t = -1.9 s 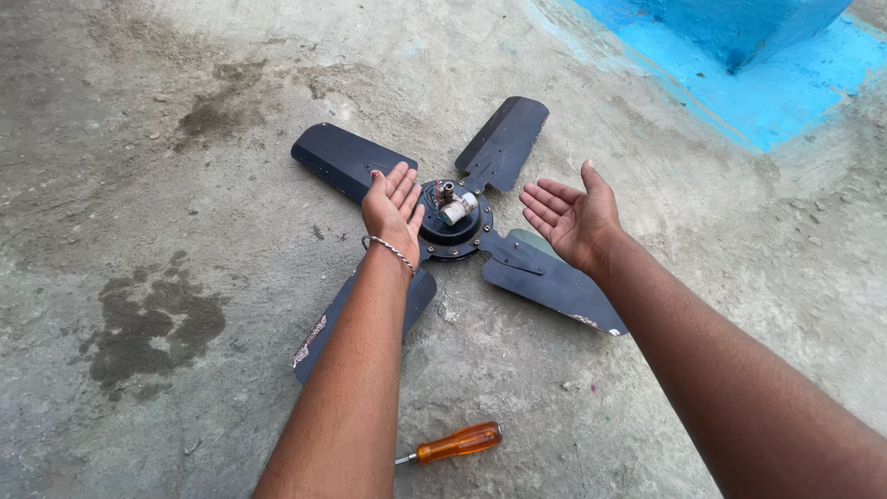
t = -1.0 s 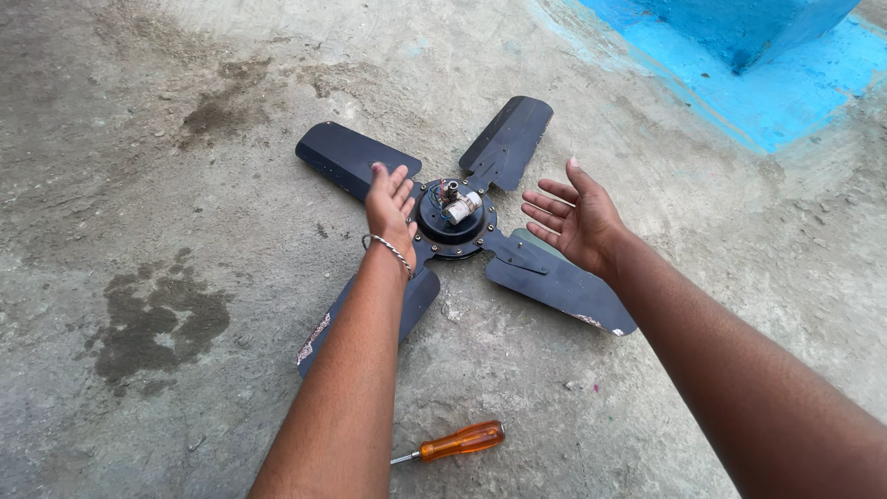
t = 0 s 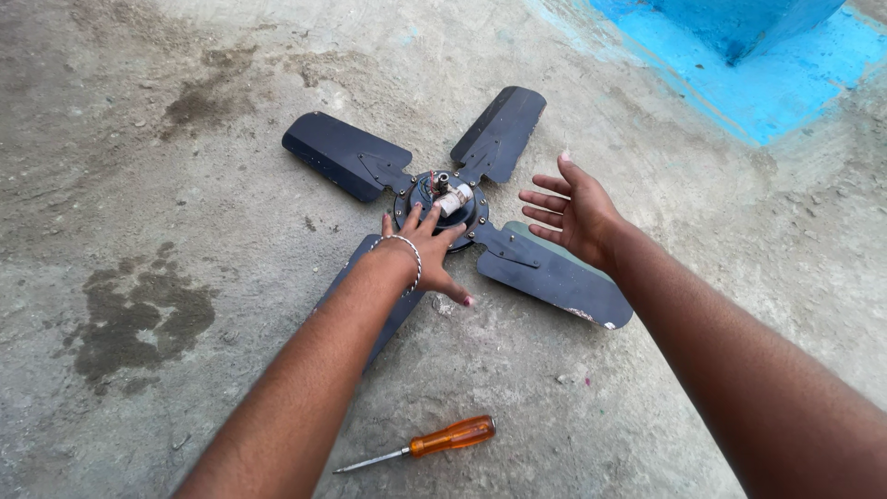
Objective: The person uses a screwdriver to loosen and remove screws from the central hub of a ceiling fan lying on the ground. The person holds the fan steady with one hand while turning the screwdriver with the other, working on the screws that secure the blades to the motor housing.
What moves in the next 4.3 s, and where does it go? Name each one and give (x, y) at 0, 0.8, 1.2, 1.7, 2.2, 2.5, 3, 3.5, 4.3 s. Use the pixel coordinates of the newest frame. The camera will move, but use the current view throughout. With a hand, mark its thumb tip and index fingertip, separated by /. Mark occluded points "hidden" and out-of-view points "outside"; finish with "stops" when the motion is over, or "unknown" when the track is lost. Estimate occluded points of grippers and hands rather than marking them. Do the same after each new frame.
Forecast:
black four-blade ceiling fan: (441, 209) (441, 209) (441, 209) (441, 209) (441, 209) (432, 215) (426, 202) (437, 206) (499, 309)
orange-handled screwdriver: (425, 445) (461, 382) (457, 375) (491, 301) (555, 245) (547, 222) (483, 189) (483, 206) (558, 307)
left hand: (466, 310)/(461, 229) (441, 392)/(462, 365) (438, 407)/(459, 358) (516, 252)/(499, 240) (454, 166)/(441, 192) (426, 173)/(373, 188) (424, 162)/(387, 191) (437, 178)/(404, 204) (506, 297)/(450, 300)
right hand: (565, 159)/(533, 181) (552, 172)/(530, 194) (546, 199)/(529, 221) (515, 201)/(504, 225) (510, 222)/(527, 232) (528, 194)/(542, 203) (487, 151)/(484, 181) (483, 179)/(486, 194) (540, 265)/(551, 291)

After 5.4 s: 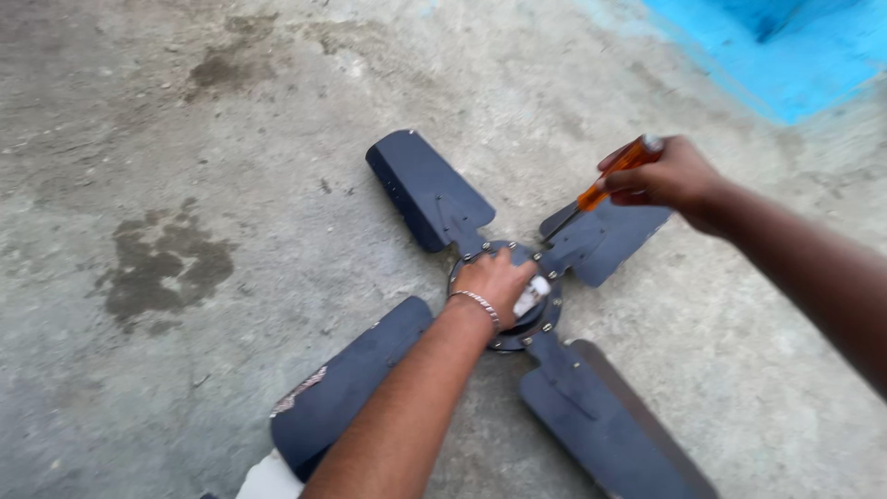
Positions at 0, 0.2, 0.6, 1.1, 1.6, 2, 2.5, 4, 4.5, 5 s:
black four-blade ceiling fan: (506, 295) (505, 290) (496, 287) (491, 253) (486, 237) (489, 239) (487, 237) (474, 253) stops
orange-handled screwdriver: (595, 194) (586, 190) (574, 179) (598, 221) (596, 211) (589, 209) (589, 211) (590, 207) (588, 208) (576, 221)
left hand: (503, 313)/(525, 274) (510, 311)/(542, 231) (506, 335)/(516, 236) (497, 286)/(491, 206) (499, 282)/(430, 199) (482, 307)/(435, 230) (519, 277)/(446, 200) (462, 260)/(434, 269) (460, 268)/(404, 232) (485, 295)/(465, 215)
right hand: (605, 183)/(604, 173) (598, 176)/(597, 168) (584, 177)/(581, 158) (618, 224)/(616, 196) (616, 217)/(618, 191) (607, 211)/(610, 190) (607, 213)/(613, 190) (612, 204)/(617, 184) (606, 213)/(608, 189) (609, 222)/(608, 199)

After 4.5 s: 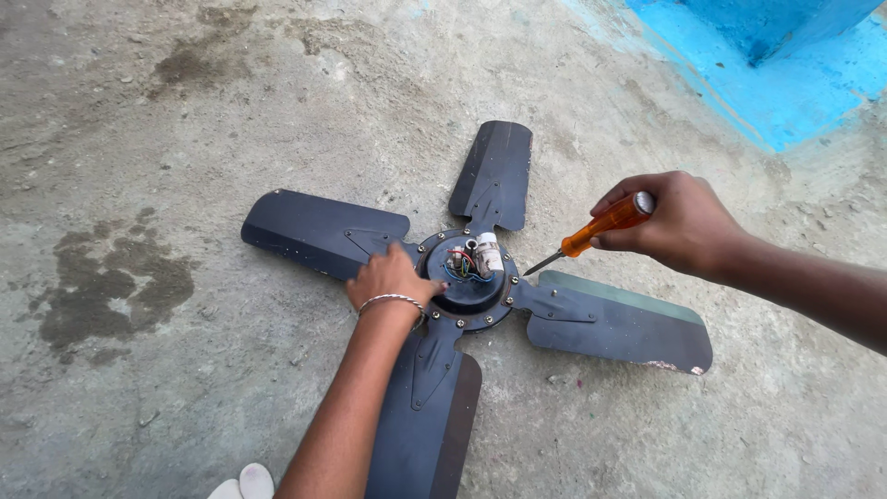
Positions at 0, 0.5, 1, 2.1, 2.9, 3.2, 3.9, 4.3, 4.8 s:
orange-handled screwdriver: (581, 240) (568, 252) (561, 259) (568, 259) (560, 261) (561, 260) (566, 265) (561, 267) (572, 268)
left hand: (450, 291)/(397, 250) (473, 321)/(459, 238) (474, 323)/(458, 248) stops
right hand: (598, 246)/(602, 222) (601, 255)/(602, 233) (576, 264)/(579, 240) (581, 255)/(589, 242) (580, 256)/(582, 238) (576, 259)/(581, 239) (581, 263)/(586, 244) (576, 265)/(585, 249) (590, 262)/(596, 249)

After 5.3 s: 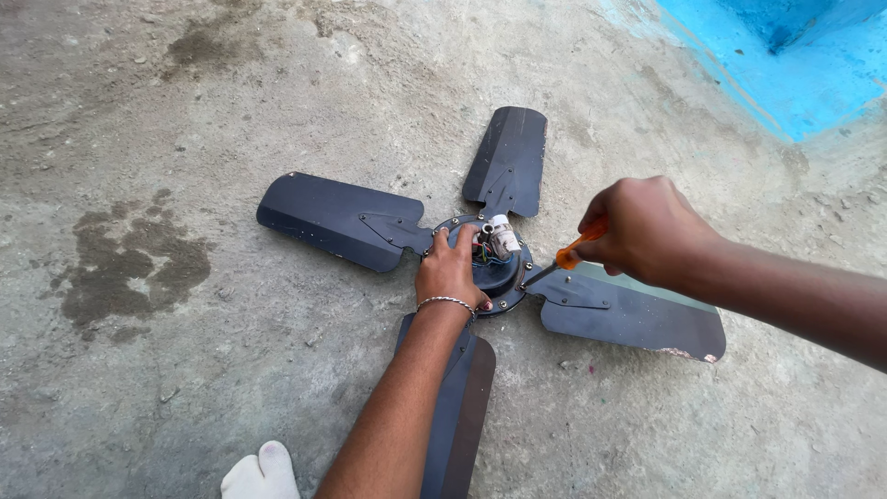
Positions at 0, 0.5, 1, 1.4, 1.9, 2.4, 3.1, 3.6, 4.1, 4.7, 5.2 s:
right hand: (575, 252)/(593, 235) (571, 252)/(588, 243) (560, 251)/(567, 235) (579, 262)/(580, 239) (576, 275)/(571, 252) (579, 280)/(565, 258) (570, 245)/(573, 246) (576, 254)/(593, 253) (573, 254)/(584, 245) (591, 255)/(592, 248) (575, 261)/(584, 241)

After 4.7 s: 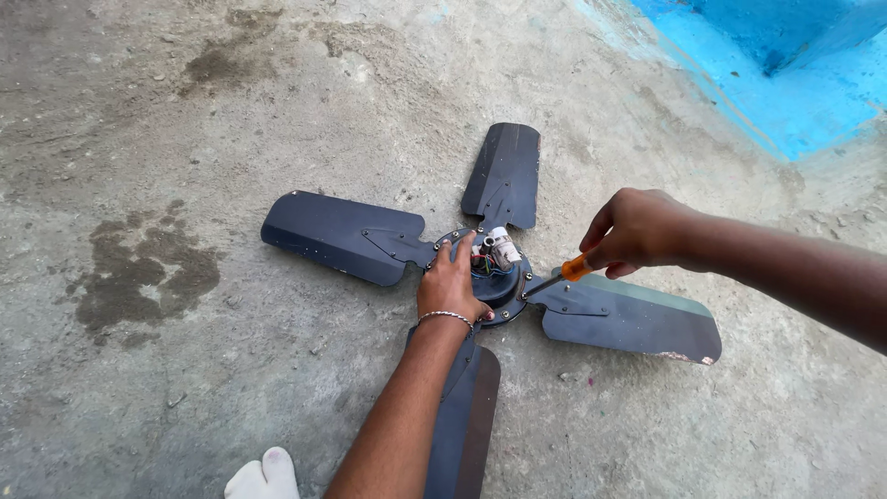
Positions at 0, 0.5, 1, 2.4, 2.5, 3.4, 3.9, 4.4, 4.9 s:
orange-handled screwdriver: (578, 266) (568, 266) (559, 267) (568, 261) stops
left hand: (492, 319)/(470, 231) (492, 319)/(470, 234) (493, 318)/(473, 236) (494, 321)/(474, 242) (492, 320)/(474, 242) (487, 321)/(470, 241) (488, 318)/(458, 236) stops
right hand: (589, 264)/(590, 258) (573, 270)/(582, 250) (558, 272)/(578, 257) (566, 257)/(570, 250) (573, 262)/(573, 254) (571, 262)/(572, 245) (569, 268)/(577, 247) (571, 267)/(582, 255) (575, 270)/(582, 253)

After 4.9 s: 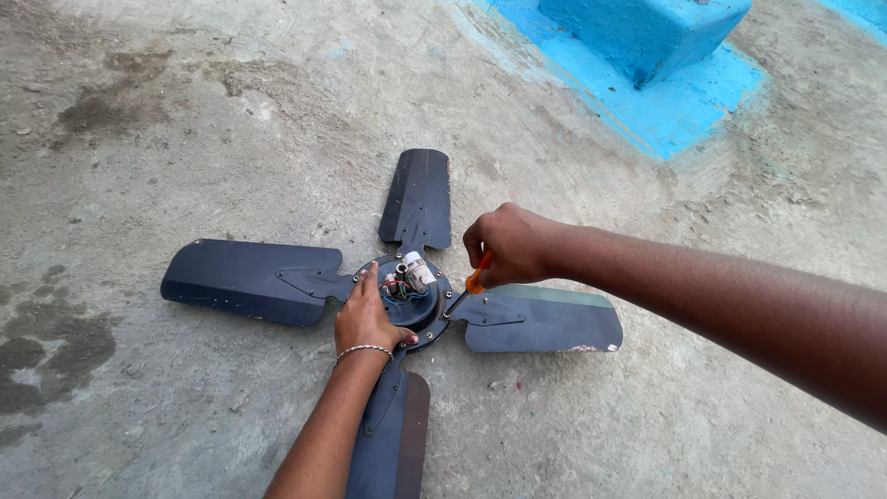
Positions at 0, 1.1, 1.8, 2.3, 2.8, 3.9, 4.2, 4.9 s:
orange-handled screwdriver: (475, 280) (480, 280) (481, 282) (484, 291) (490, 306) (492, 316) (492, 314) (483, 299)
right hand: (482, 285)/(487, 267) (484, 279)/(491, 266) (480, 282)/(491, 274) (483, 289)/(499, 281) (497, 306)/(508, 301) (505, 331)/(505, 314) (510, 328)/(506, 308) (495, 300)/(498, 284)

